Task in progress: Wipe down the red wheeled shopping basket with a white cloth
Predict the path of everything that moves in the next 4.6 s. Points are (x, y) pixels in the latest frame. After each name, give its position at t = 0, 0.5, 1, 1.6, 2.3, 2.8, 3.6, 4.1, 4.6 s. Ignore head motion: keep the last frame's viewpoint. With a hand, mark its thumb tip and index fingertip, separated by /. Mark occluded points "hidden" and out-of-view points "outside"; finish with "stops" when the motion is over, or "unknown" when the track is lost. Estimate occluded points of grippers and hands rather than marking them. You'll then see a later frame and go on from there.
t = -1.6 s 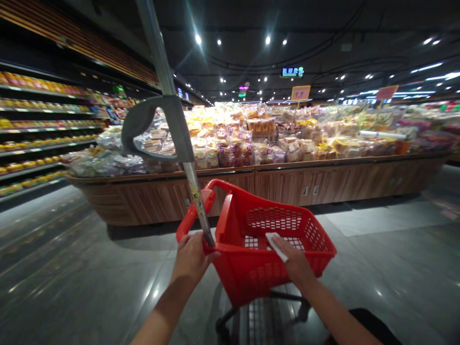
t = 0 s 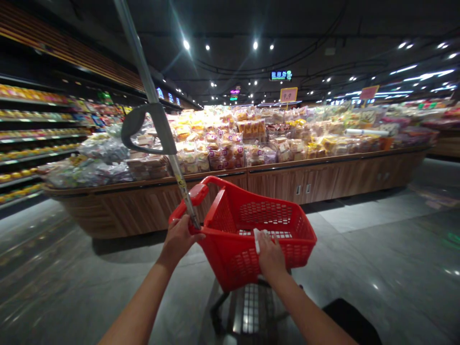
red wheeled shopping basket: (246, 230) (246, 229) (246, 226) (241, 225) (229, 221) (227, 221) (227, 227) stops
white cloth: (259, 240) (239, 236) (248, 234) (280, 234) (274, 242) (249, 240) (261, 251) (262, 257) (263, 258)
left hand: (203, 232)/(194, 225) (202, 231)/(194, 224) (204, 229)/(196, 222) (197, 224)/(190, 220) (240, 233)/(237, 228) (234, 237)/(229, 235) (231, 243)/(225, 239) stops
right hand: (261, 246)/(253, 230) (245, 244)/(236, 229) (256, 242)/(249, 227) (284, 242)/(276, 228) (282, 248)/(273, 245) (256, 241)/(251, 243) (263, 253)/(260, 252) (265, 254)/(263, 260) (272, 258)/(262, 259)

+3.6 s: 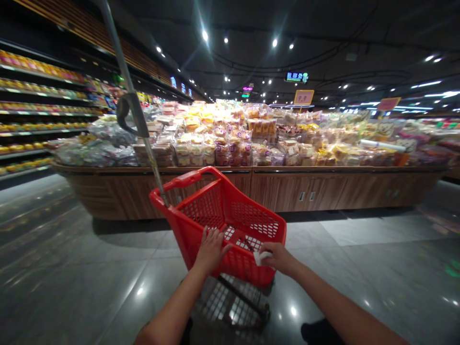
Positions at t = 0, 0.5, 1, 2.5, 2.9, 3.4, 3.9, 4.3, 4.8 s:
red wheeled shopping basket: (227, 225) (226, 226) (226, 225) (224, 225) (223, 228) (222, 231) (225, 234) (224, 232) (219, 231)
white cloth: (261, 257) (261, 263) (263, 264) (278, 252) (275, 252) (278, 251) (280, 253) (279, 253) (274, 259)
left hand: (230, 243)/(225, 239) (229, 245)/(224, 237) (230, 245)/(224, 235) (255, 257)/(254, 266) (246, 264)/(245, 275) (242, 272)/(240, 283) (236, 274)/(233, 286) (225, 273)/(224, 284) (263, 274)/(257, 279)
right hand: (263, 259)/(260, 257) (265, 260)/(263, 266) (272, 266)/(262, 265) (279, 261)/(274, 261) (277, 257)/(273, 258) (281, 257)/(277, 257) (282, 258)/(279, 259) (282, 257)/(279, 259) (280, 262)/(277, 263)

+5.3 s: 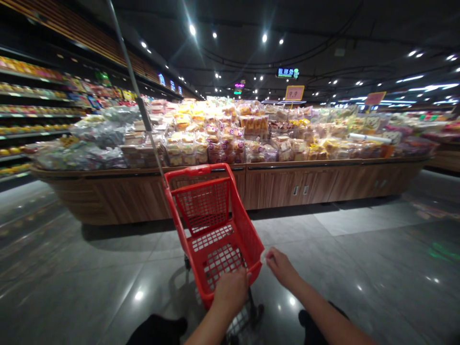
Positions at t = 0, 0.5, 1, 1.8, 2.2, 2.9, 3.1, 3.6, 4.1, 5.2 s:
red wheeled shopping basket: (213, 230) (214, 230) (216, 232) (216, 237) (220, 237) (222, 235) (224, 234) (225, 233) (224, 234) (221, 237)
white cloth: (264, 255) (267, 251) (256, 254) (249, 270) (249, 263) (251, 241) (248, 249) (241, 271) (247, 235) (251, 219)
left hand: (248, 273)/(244, 278) (247, 275)/(242, 280) (240, 283)/(234, 289) (224, 300)/(217, 308) (224, 297)/(217, 307) (243, 293)/(236, 303) (241, 293)/(235, 303) (239, 294)/(231, 302) (232, 294)/(225, 305) (202, 274)/(199, 288)
right hand: (268, 257)/(267, 259) (271, 252)/(270, 253) (259, 251)/(259, 256) (254, 265)/(253, 269) (254, 259)/(253, 262) (252, 240)/(252, 245) unknown

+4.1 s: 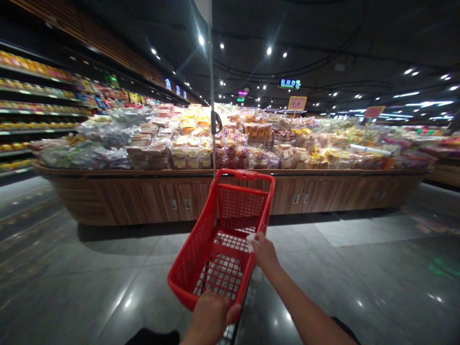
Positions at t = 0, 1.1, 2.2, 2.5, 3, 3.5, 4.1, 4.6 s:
red wheeled shopping basket: (229, 240) (226, 242) (226, 241) (225, 242) (221, 243) (218, 242) stops
white cloth: (252, 241) (256, 225) (238, 261) (238, 256) (255, 228) (251, 234) (275, 217) (288, 211)
left hand: (236, 303)/(228, 314) (206, 279)/(202, 294) (205, 282)/(202, 296) (202, 281)/(198, 295) (184, 275)/(179, 289) (214, 258)/(207, 265) (207, 257)/(200, 263) (197, 257)/(190, 265)
right hand: (254, 241)/(254, 242) (256, 225)/(253, 228) (239, 258)/(238, 261) (239, 253)/(237, 257) (256, 224)/(253, 228) (251, 231)/(249, 236) (273, 213)/(272, 214) (286, 211)/(283, 207)

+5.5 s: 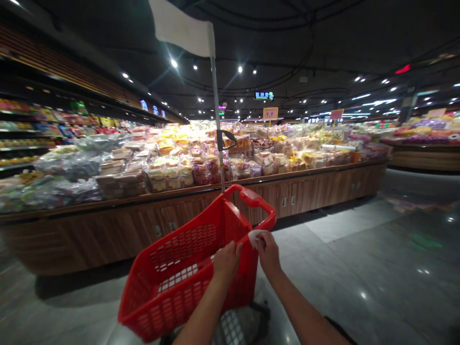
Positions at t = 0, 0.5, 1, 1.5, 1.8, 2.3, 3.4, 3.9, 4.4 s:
white cloth: (256, 237) (259, 238) (269, 231) (268, 228) (260, 235) (246, 244) (266, 235) (263, 247) (257, 239)
left hand: (241, 244)/(236, 251) (239, 248)/(235, 256) (237, 252)/(234, 260) (234, 256)/(232, 263) (234, 256)/(231, 262) (232, 257)/(229, 263) (218, 259)/(216, 267) (247, 240)/(246, 251) (250, 255)/(238, 259)
right hand: (261, 239)/(258, 238) (266, 239)/(262, 238) (272, 235)/(270, 233) (270, 223)/(270, 229) (258, 231)/(260, 237) (250, 237)/(250, 243) (272, 238)/(268, 235) (269, 246)/(266, 243) (255, 234)/(252, 239)

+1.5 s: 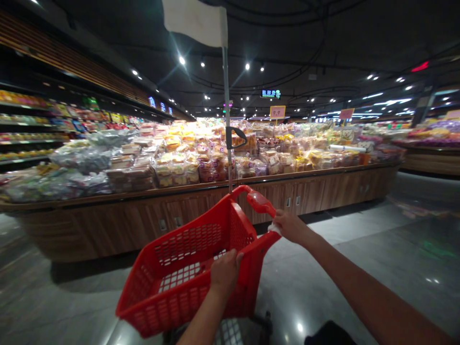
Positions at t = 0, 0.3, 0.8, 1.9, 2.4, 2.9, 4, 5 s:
red wheeled shopping basket: (203, 264) (203, 265) (200, 266) (199, 260) (200, 257) (201, 257) (195, 261) (194, 257)
white cloth: (274, 228) (265, 234) (251, 242) (272, 235) (269, 247) (263, 239) (263, 229) (261, 252)
left hand: (239, 254)/(236, 261) (238, 254)/(235, 260) (236, 255)/(233, 260) (222, 256)/(220, 263) (252, 239)/(251, 249) (255, 254)/(243, 258) (252, 262)/(240, 266) (232, 279)/(221, 278)
right hand: (276, 223)/(276, 229) (263, 230)/(265, 236) (256, 236)/(255, 242) (278, 239)/(274, 235) (274, 246)/(272, 243) (261, 234)/(258, 238) (266, 226)/(264, 228) (263, 245)/(263, 251)

